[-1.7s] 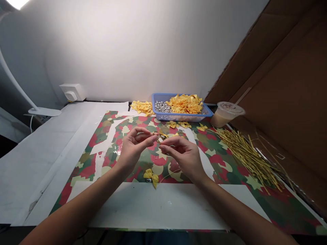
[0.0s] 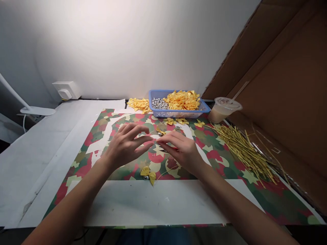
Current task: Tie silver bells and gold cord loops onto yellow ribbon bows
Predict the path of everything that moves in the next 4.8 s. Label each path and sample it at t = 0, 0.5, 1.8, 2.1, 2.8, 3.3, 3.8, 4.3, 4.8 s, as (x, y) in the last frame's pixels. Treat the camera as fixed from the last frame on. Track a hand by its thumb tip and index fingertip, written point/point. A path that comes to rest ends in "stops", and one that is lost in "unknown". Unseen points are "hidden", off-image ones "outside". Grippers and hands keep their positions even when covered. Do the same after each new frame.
gold cord loop: (155, 140) (153, 140) (153, 145) (152, 149) (151, 153) (149, 156) (149, 162) (147, 167) (149, 167)
left hand: (151, 141)/(153, 142) (150, 142)/(153, 145) (154, 148)/(145, 157) (151, 156)/(145, 161) (149, 160)/(141, 165) (148, 163)/(143, 165) (146, 164)/(143, 166) (146, 168)/(143, 170) (147, 169)/(139, 170)
right hand: (160, 143)/(157, 145) (160, 144)/(156, 145) (164, 151)/(160, 155) (161, 151)/(158, 157) (158, 155)/(158, 162) (158, 157)/(158, 164) (164, 157)/(167, 163) (153, 175)/(153, 181) (157, 177)/(152, 183)

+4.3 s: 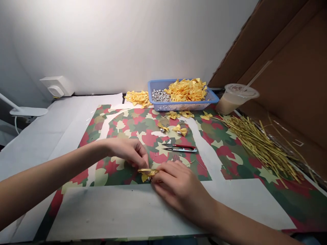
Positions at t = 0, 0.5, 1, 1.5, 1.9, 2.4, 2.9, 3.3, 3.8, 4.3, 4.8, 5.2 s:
yellow ribbon bow with silver bell: (147, 176) (148, 179) (150, 180) (149, 182) (148, 184) (147, 182) (147, 186) (146, 188) (147, 193) (147, 194) (148, 157) (153, 154)
gold cord loop: (148, 171) (150, 171) (150, 176) (150, 179) (150, 183) (147, 182) (147, 186) (146, 186) (148, 199) (136, 221) (147, 165) (150, 161)
left hand: (147, 173)/(144, 175) (147, 173)/(139, 175) (146, 181)/(135, 183) (147, 182)/(134, 186) (146, 185)/(136, 188) (143, 187)/(134, 191) (146, 190)/(136, 196) (145, 192)/(139, 197) (145, 199)/(143, 208) (135, 203)/(132, 215) (146, 160)/(141, 166) (151, 154)/(145, 160)
right hand: (155, 179)/(155, 186) (160, 182)/(154, 188) (160, 185)/(155, 190) (162, 188)/(153, 190) (160, 189)/(152, 192) (159, 191)/(149, 188) (160, 191)/(150, 192) (160, 189)/(152, 194) (147, 173)/(145, 177) (152, 192)/(150, 191) (152, 154)/(151, 158) (155, 150)/(153, 153)

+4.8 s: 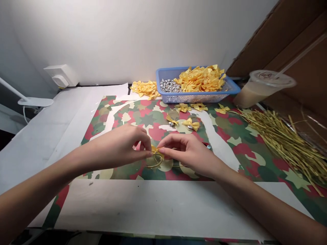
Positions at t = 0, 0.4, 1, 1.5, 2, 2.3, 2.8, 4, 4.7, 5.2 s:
yellow ribbon bow with silver bell: (155, 152) (160, 149) (164, 140) (166, 134) (169, 128) (170, 128) (172, 128) (172, 127) (175, 128) (175, 126)
gold cord loop: (154, 160) (158, 155) (163, 143) (164, 133) (166, 128) (168, 126) (173, 135) (171, 126) (178, 134) (180, 137)
left hand: (153, 155)/(148, 161) (158, 149)/(151, 154) (159, 143)/(151, 146) (164, 136)/(159, 142) (167, 132)/(165, 136) (168, 129)/(164, 135) (174, 132)/(166, 139) (172, 129)/(168, 136) (177, 131)/(171, 139) (176, 135)/(171, 140)
right hand: (159, 149)/(158, 153) (163, 144)/(161, 147) (167, 142)/(163, 130) (173, 130)/(177, 125) (176, 127)/(175, 129) (179, 126)/(177, 127) (178, 124)/(177, 127) (178, 126)/(176, 124) (177, 128)/(178, 127) (178, 130)/(180, 128)

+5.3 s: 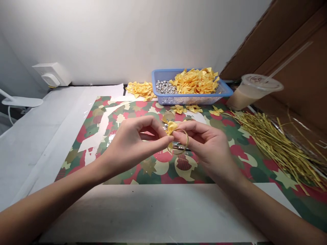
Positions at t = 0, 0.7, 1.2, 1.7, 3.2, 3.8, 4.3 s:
yellow ribbon bow with silver bell: (172, 129) (170, 132) (170, 132) (169, 134) (147, 149) (144, 149) (143, 149)
gold cord loop: (178, 142) (175, 140) (174, 140) (172, 140) (139, 149) stops
thin gold thread: hidden hidden hidden hidden (180, 151) (210, 102) (219, 112)
left hand: (173, 139)/(166, 142) (168, 135)/(171, 133) (168, 135)/(172, 135) (170, 137)/(172, 137) (147, 151)/(142, 154) (144, 149)/(144, 152) (144, 149)/(141, 152)
right hand: (173, 133)/(175, 132) (172, 133)/(174, 132) (171, 134)/(172, 133) (171, 134)/(172, 134) (197, 161)/(189, 170) (227, 100)/(225, 100) (225, 114)/(230, 120)

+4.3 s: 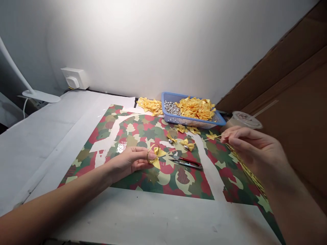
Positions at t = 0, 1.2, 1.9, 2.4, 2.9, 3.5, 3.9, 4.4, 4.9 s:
yellow ribbon bow with silver bell: (157, 156) (160, 161) (162, 164) stops
gold cord loop: (153, 154) (156, 159) (156, 162) stops
thin gold thread: (221, 137) (219, 149) (209, 161) (169, 161) stops
left hand: (159, 156)/(154, 159) (161, 163)/(155, 163) (161, 165)/(154, 166) (162, 164)/(154, 167) (162, 164)/(157, 166) (162, 164)/(156, 167) (163, 165)/(156, 167) (162, 164)/(153, 167) (163, 165)/(152, 169)
right hand: (225, 138)/(229, 144) (258, 133)/(259, 138) (224, 141)/(222, 145) (175, 160)/(171, 165) stops

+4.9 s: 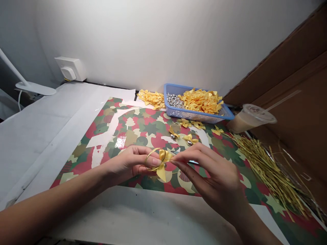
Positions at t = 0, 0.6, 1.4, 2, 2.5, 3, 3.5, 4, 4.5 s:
yellow ribbon bow with silver bell: (163, 162) (163, 163) (163, 164) (163, 165) (163, 166) (164, 168) stops
gold cord loop: (155, 160) (155, 160) (155, 161) (153, 162) (149, 166) (150, 166) (153, 166) (158, 168) (158, 166)
left hand: (164, 163)/(152, 166) (163, 163)/(151, 168) (163, 164)/(152, 168) (164, 166)/(152, 168) (163, 168)/(151, 169) (164, 168)/(153, 170) (163, 169)/(157, 171) (164, 169)/(157, 171) (164, 170)/(154, 173)
right hand: (180, 159)/(175, 164) (179, 160)/(174, 165) (178, 160)/(174, 166) (177, 161)/(174, 167) (176, 163)/(172, 170) (180, 167)/(170, 172) (182, 168)/(159, 169) (179, 169)/(166, 170) (176, 171)/(168, 174)

